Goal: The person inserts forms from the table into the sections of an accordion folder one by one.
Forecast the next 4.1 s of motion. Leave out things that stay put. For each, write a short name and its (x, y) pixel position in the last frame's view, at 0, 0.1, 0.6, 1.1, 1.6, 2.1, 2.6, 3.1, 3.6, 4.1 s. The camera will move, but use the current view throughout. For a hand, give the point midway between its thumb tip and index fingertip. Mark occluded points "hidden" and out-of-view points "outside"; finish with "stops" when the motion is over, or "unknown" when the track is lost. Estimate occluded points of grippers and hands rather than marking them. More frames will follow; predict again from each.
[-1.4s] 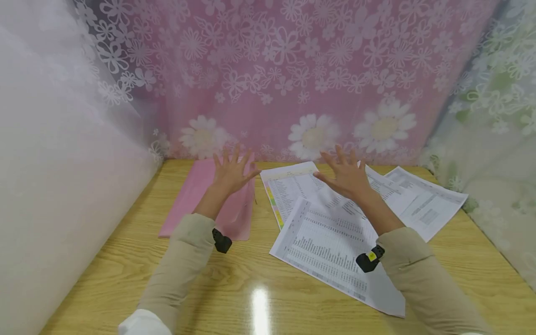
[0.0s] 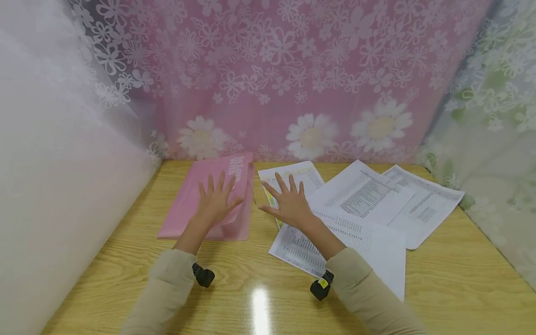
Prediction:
left hand: (245, 187) (246, 190) (249, 200) (250, 204) (250, 203) (245, 195) (241, 194) (226, 189) (212, 180) (197, 177)
right hand: (268, 194) (265, 198) (255, 210) (254, 217) (252, 218) (251, 221) (251, 221) (251, 221) (252, 214) (253, 211)

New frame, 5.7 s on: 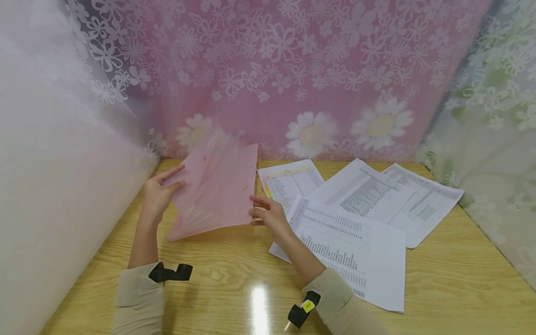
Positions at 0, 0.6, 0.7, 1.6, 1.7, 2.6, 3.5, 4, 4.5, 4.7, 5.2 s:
white form with gray bands: (342, 248) (342, 248) (342, 248) (342, 248) (342, 248) (344, 249) (345, 245) (338, 228) (332, 215) (330, 209) (319, 190)
right hand: (256, 203) (283, 187) (290, 186) (358, 211) (358, 212) (360, 218) (365, 218) (363, 211) (362, 203) (361, 198) (353, 182)

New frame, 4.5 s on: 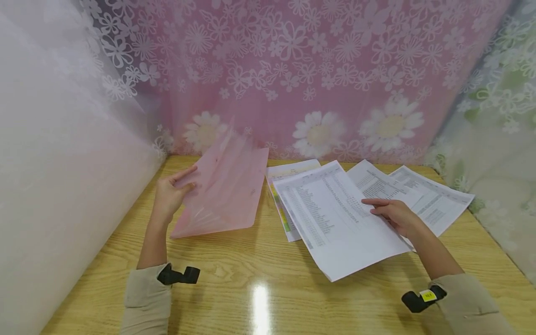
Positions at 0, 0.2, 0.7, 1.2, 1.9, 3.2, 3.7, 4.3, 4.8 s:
white form with gray bands: (339, 217) (338, 210) (327, 191) (312, 179) (295, 172) (262, 164) (253, 165) (247, 168) (246, 167)
left hand: (202, 176) (203, 176) (204, 177) (206, 178) (208, 178) (213, 179) stops
right hand: (369, 205) (369, 200) (361, 184) (351, 173) (333, 162) (299, 151) (290, 149) (281, 155) (279, 154)

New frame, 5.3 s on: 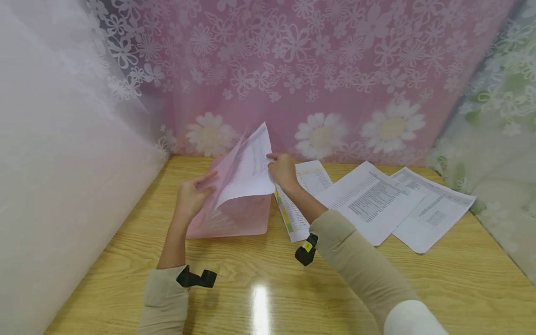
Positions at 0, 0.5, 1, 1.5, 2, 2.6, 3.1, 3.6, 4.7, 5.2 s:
white form with gray bands: (247, 171) (247, 174) (247, 172) (242, 176) (242, 177) (238, 180) stops
right hand: (274, 161) (270, 165) (270, 169) (256, 174) (257, 175) (248, 182) (245, 184) (245, 184) (272, 172) (314, 176)

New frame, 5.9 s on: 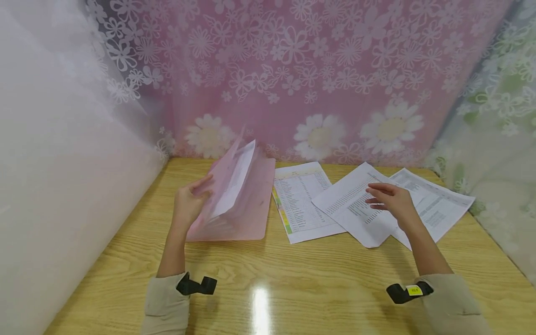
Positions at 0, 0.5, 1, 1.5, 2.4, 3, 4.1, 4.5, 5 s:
right hand: (373, 187) (404, 208) (407, 220) (401, 219) (390, 209) (396, 211) (399, 213) (399, 213) (396, 210)

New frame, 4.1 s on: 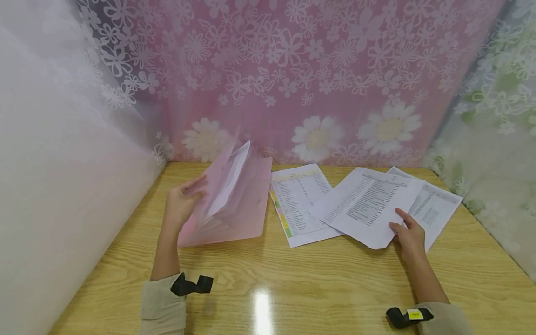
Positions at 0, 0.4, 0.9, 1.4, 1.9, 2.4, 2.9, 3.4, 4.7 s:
white form with central table: (368, 205) (368, 203) (363, 200) (352, 196) (339, 191) (330, 185) (320, 179) (309, 173) (270, 178)
right hand: (399, 214) (399, 213) (396, 210) (384, 206) (374, 198) (368, 191) (358, 183) (347, 176) (308, 172)

